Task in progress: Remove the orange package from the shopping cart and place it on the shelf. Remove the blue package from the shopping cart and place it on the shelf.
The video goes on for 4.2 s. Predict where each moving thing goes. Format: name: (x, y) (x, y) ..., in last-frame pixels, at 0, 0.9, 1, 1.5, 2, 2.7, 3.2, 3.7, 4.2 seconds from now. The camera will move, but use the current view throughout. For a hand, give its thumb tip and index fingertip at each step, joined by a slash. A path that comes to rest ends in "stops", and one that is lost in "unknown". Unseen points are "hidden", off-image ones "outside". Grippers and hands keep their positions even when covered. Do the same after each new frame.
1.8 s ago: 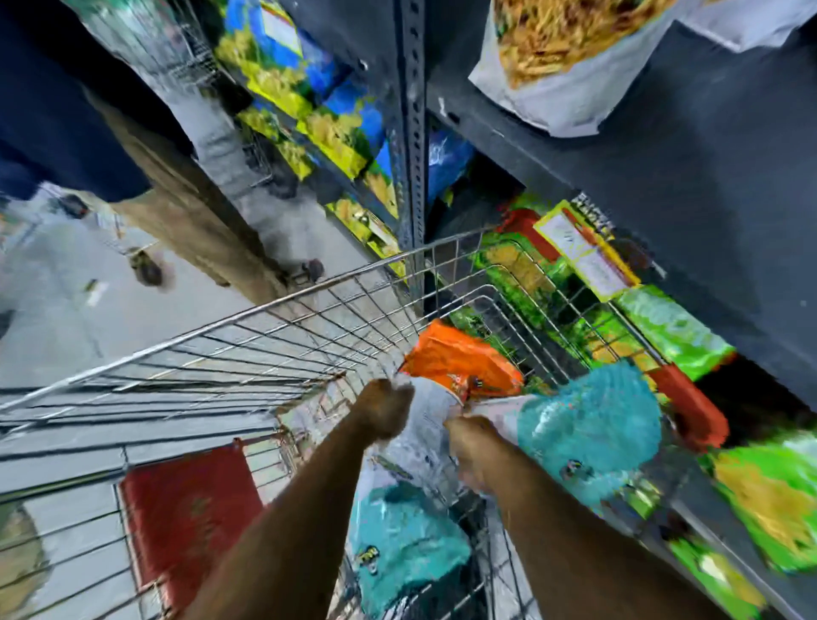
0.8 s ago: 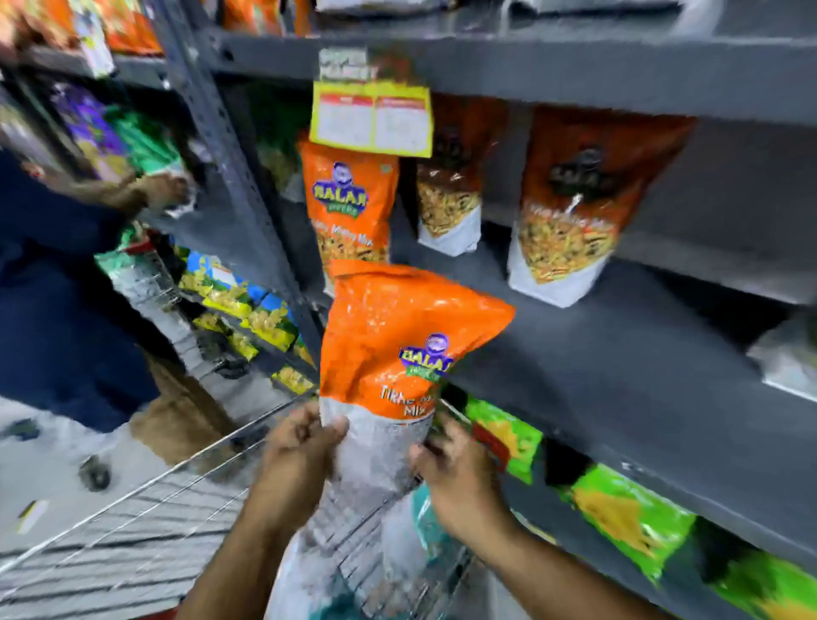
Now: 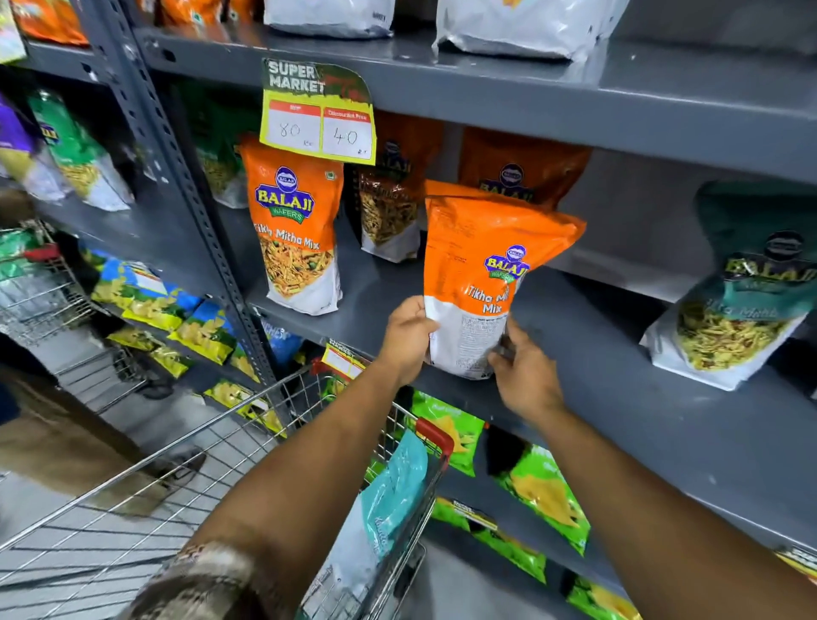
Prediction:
teal-blue and white snack package: (380, 509) (374, 505) (378, 494) (358, 488) (296, 425) (646, 408) outside outside outside
left hand: (433, 333)/(442, 313) (344, 497)/(348, 493) (367, 488)/(362, 483) (342, 477)/(338, 497) (263, 426)/(276, 432) (572, 371)/(574, 400) outside outside (306, 485)/(302, 505)
right hand: (492, 354)/(503, 309) (387, 486)/(386, 475) (372, 506)/(372, 506) (363, 583)/(366, 583) (340, 444)/(346, 456) (686, 446)/(674, 468) outside outside (404, 524)/(398, 508)

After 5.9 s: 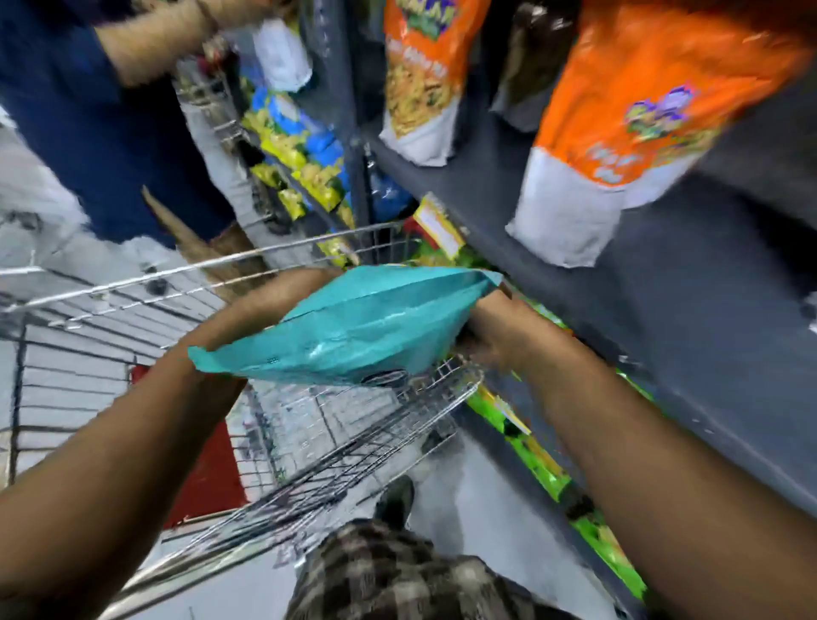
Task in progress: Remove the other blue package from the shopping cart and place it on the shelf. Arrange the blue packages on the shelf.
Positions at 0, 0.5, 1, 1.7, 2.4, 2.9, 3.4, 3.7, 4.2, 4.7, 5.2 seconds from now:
teal-blue and white snack package: hidden (763, 340) outside outside outside stops

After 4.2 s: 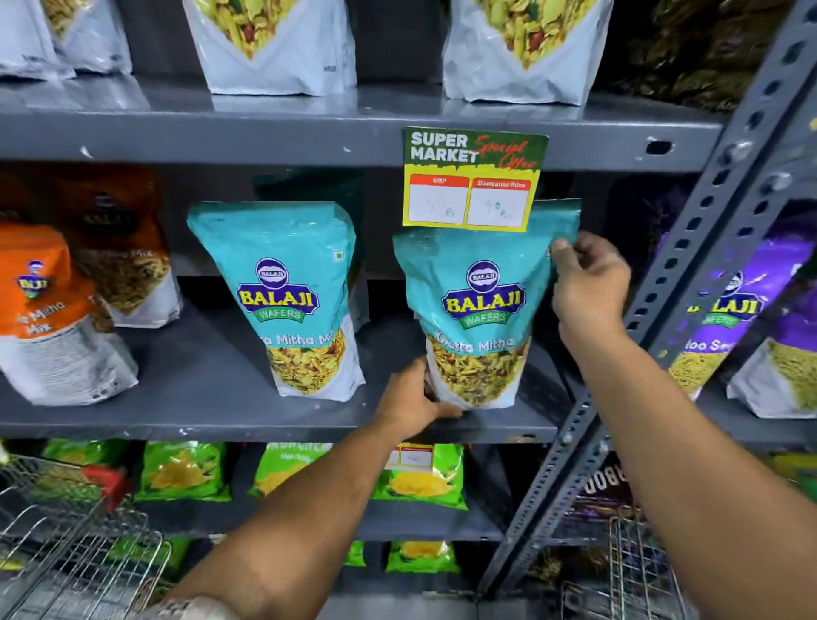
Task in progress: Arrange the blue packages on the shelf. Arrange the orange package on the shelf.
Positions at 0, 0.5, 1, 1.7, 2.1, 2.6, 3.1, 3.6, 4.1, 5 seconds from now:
orange and white snack package: (49, 317) (49, 317) (49, 317) (49, 317) (33, 303) (45, 292) (36, 308) (45, 308) (28, 307) (65, 303)
teal-blue and white snack package: (483, 307) (500, 309) (502, 315) (502, 315) (502, 315) hidden hidden hidden hidden hidden
teal-blue and white snack package: (287, 300) (287, 300) (287, 300) (331, 300) (349, 321) stops
left hand: (465, 415)/(438, 368) (465, 413)/(440, 371) (350, 409)/(331, 379) (280, 390)/(273, 345) (45, 390)/outside (75, 363)/outside outside outside/(36, 332) outside/(26, 342) (59, 405)/(49, 364)
right hand: (559, 245)/(558, 241) (545, 343)/(521, 349) (425, 408)/(425, 401) (313, 390)/(348, 369) (52, 310)/(54, 274) (82, 261)/(65, 284) (60, 345)/(100, 347) (27, 379)/(67, 358) (42, 369)/(69, 341) (47, 370)/(92, 346)

